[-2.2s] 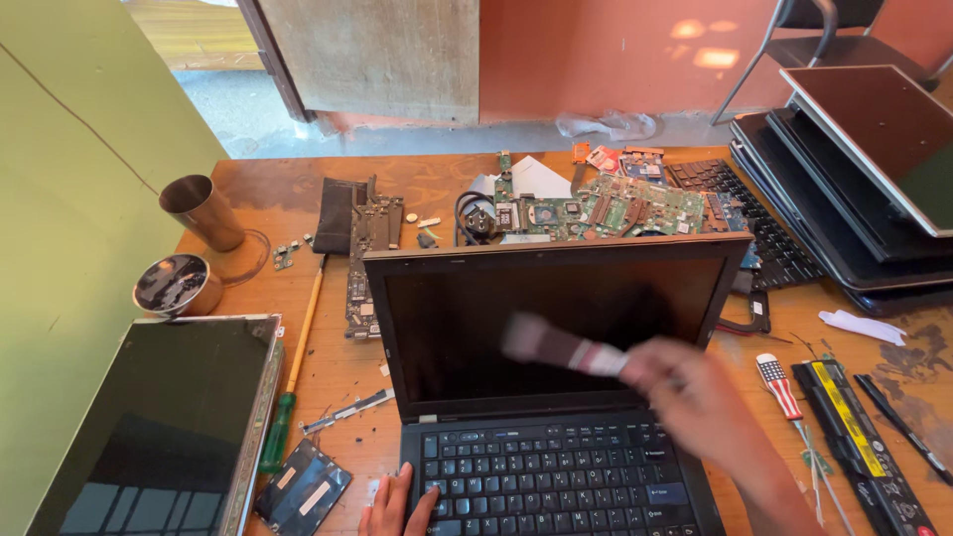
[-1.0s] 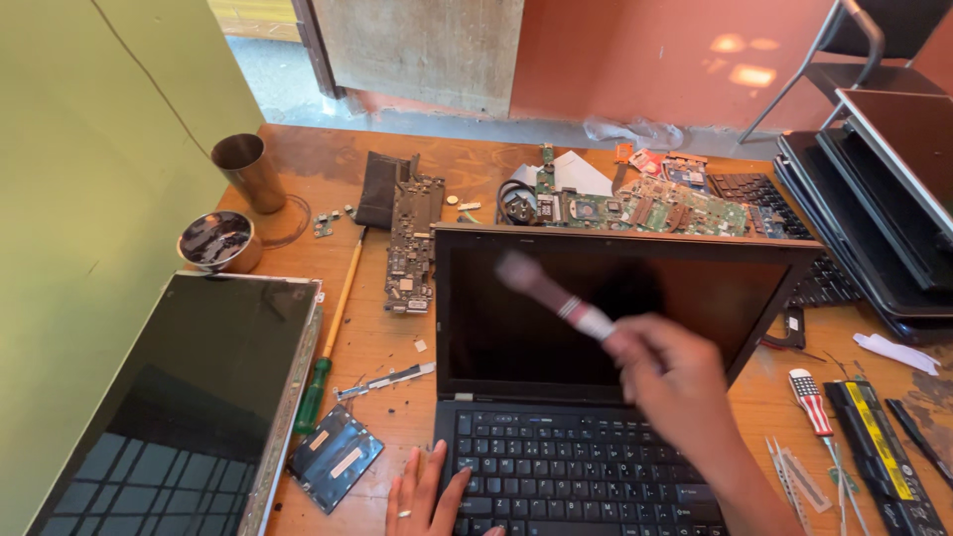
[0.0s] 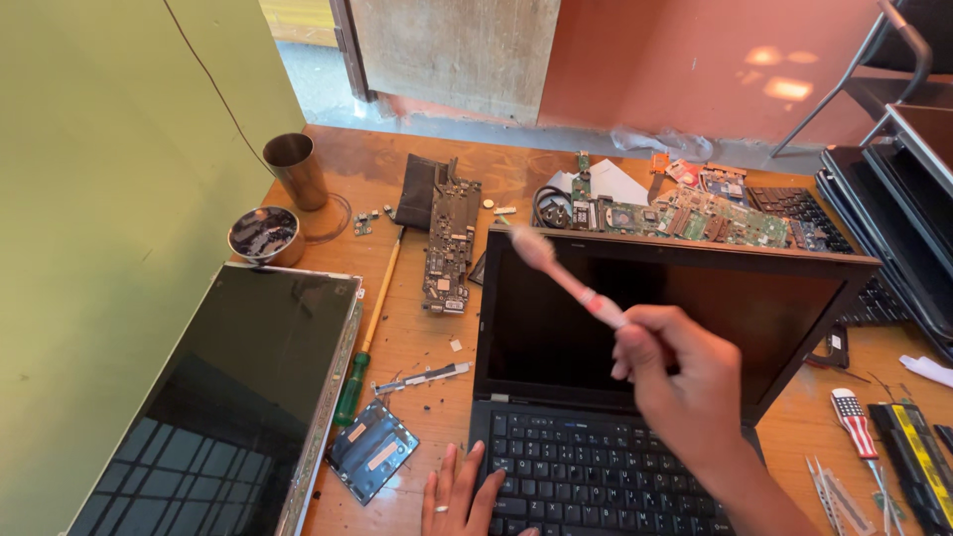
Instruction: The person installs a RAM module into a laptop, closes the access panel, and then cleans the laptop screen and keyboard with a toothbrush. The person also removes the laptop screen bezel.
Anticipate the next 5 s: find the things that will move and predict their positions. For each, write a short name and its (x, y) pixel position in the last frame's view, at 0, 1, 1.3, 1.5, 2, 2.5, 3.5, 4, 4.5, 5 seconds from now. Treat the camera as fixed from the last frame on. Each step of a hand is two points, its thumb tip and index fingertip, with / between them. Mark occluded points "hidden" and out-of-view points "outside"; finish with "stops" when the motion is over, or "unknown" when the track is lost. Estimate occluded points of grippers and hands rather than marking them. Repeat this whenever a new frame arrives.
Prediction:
pink and white toothbrush: (600, 305) (758, 443) outside (735, 455) (563, 416) (735, 440) (758, 448) (853, 446) (835, 431) (876, 315)
left hand: (531, 521)/(495, 472) (533, 440)/(474, 382) (526, 445)/(474, 383) (516, 444)/(472, 386) (502, 440)/(474, 384) (501, 436)/(473, 382) (502, 438)/(471, 381) (500, 438)/(465, 382) (501, 440)/(473, 384) (499, 439)/(472, 384)
right hand: (625, 332)/(622, 328) (799, 467)/(801, 457) outside (777, 479)/(779, 471) (586, 424)/(592, 425) (773, 450)/(773, 454) (804, 466)/(801, 460) (894, 474)/(887, 460) (878, 449)/(868, 435) (896, 335)/(881, 336)

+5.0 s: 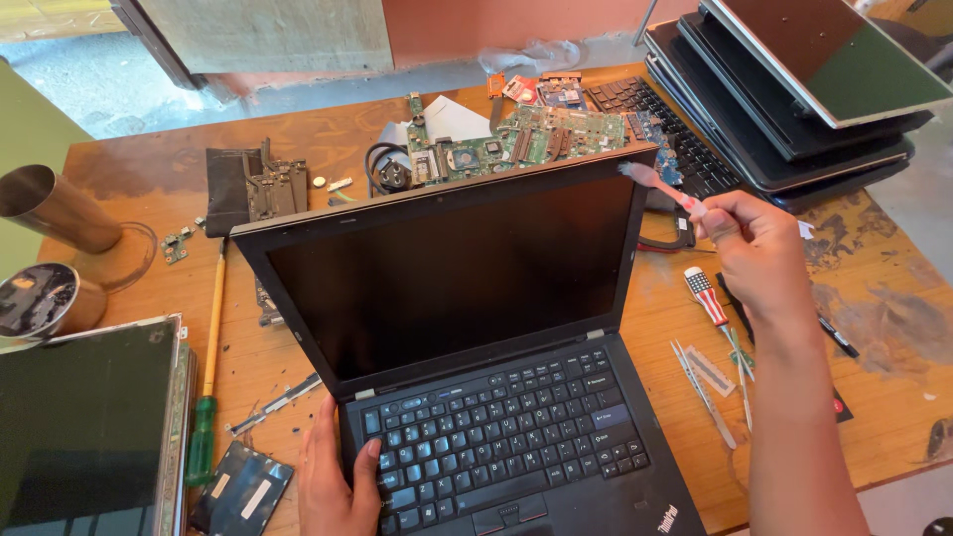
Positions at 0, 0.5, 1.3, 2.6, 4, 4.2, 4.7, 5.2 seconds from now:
pink and white toothbrush: (686, 203) (877, 159) (401, 296) (716, 262) (646, 356) (660, 358) (646, 403) (661, 409)
left hand: (373, 443)/(327, 398) (372, 445)/(327, 398) (374, 443)/(328, 399) (376, 445)/(329, 400) (331, 444)/(297, 406) (305, 411)/(271, 379) (291, 314)/(256, 276) (275, 276)/(227, 231)
right hand: (705, 217)/(694, 222) (841, 192)/(820, 203) (425, 318)/(435, 310) (684, 283)/(678, 282) (659, 381)/(665, 371) (679, 377)/(689, 365) (603, 297)/(626, 242) (642, 407)/(641, 377)

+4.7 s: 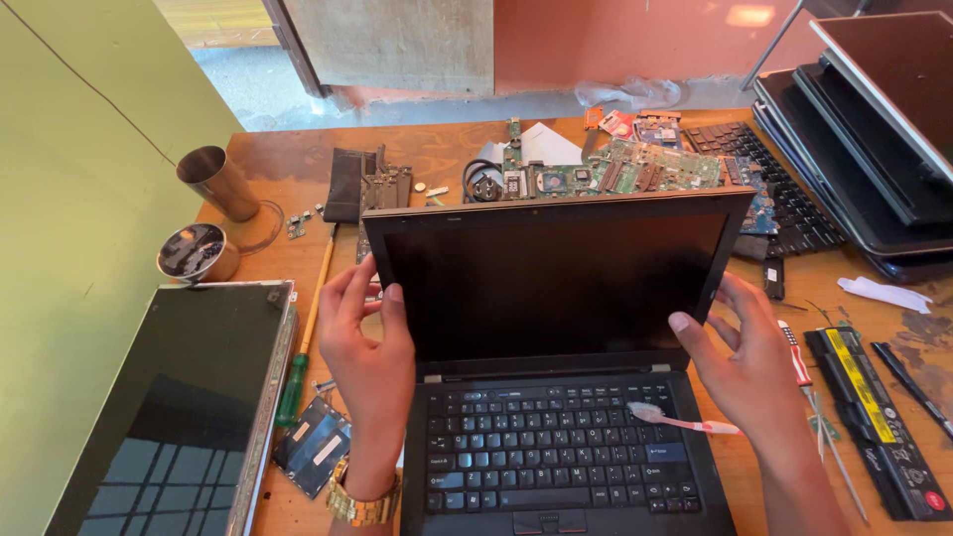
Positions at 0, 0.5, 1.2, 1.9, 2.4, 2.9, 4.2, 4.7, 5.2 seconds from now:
pink and white toothbrush: (709, 427) (723, 446) (767, 447) stops
black laptop screen bezel: (557, 211) (557, 211) (546, 217) (553, 220) (546, 217) (551, 220) (546, 229) stops
left hand: (396, 287)/(374, 252) (390, 253)/(361, 210) (392, 240)/(371, 226) (415, 230)/(389, 216) (691, 235)/(703, 185) (704, 218)/(703, 197) (708, 233)/(696, 202) stops
right hand: (677, 321)/(707, 271) (702, 440)/(704, 410) (597, 247)/(605, 227) (713, 242)/(720, 203) (742, 243)/(763, 197) (708, 327)/(710, 299) (702, 321)/(695, 320) (715, 323)/(711, 319) (719, 319)/(713, 314)

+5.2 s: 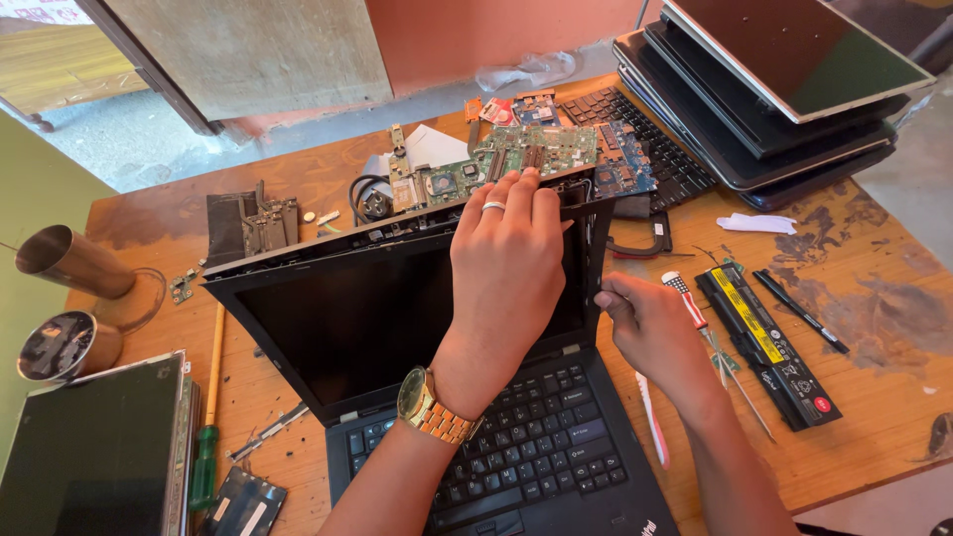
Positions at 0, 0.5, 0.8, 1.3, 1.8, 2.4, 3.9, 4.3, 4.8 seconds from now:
black laptop screen bezel: (427, 243) (429, 243) (433, 242) (430, 242) (428, 242) (427, 242) (425, 258) (423, 264) (432, 246)
left hand: (560, 218)/(543, 197) (568, 222)/(543, 199) (574, 223)/(546, 198) (568, 223)/(546, 201) (563, 222)/(543, 202) (572, 235)/(556, 195) (569, 363)/(576, 324) (548, 396)/(555, 334) (536, 375)/(542, 334)
right hand: (607, 296)/(601, 292) (607, 315)/(601, 291) (605, 330)/(602, 311) (606, 318)/(607, 311) (610, 316)/(604, 312) (608, 320)/(600, 313) (603, 327)/(597, 320) (600, 333)/(590, 329) (600, 333)/(586, 329)

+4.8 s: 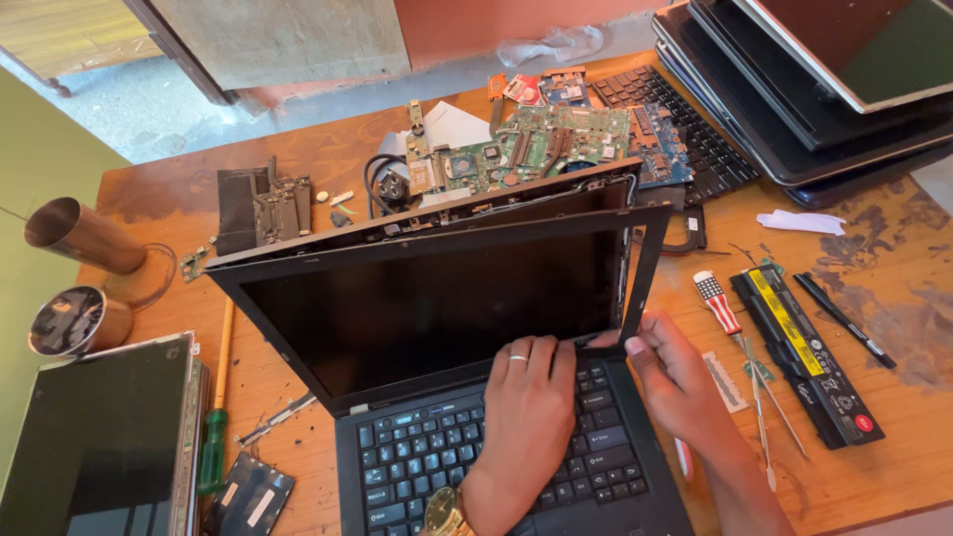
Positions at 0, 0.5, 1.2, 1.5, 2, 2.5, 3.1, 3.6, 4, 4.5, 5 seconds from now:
black laptop screen bezel: (450, 241) (454, 256) (451, 238) (455, 244) (454, 230) (471, 254) (466, 245) (469, 237) stops
left hand: (558, 384)/(566, 340) (545, 379)/(558, 351) (544, 384)/(551, 359) (545, 390)/(552, 365) (484, 411)/(492, 361) (491, 396)/(495, 376) (436, 418)/(446, 372) (447, 417)/(450, 374) (445, 400)/(449, 381) (446, 406)/(450, 385) (399, 414)/(408, 380)
right hand: (628, 339)/(612, 334) (630, 341)/(616, 339) (631, 340)/(624, 329) (585, 388)/(587, 353) (546, 391)/(550, 354) (520, 375)/(512, 368) (513, 379)/(511, 367) (474, 397)/(472, 376) (474, 388)/(473, 380) stops

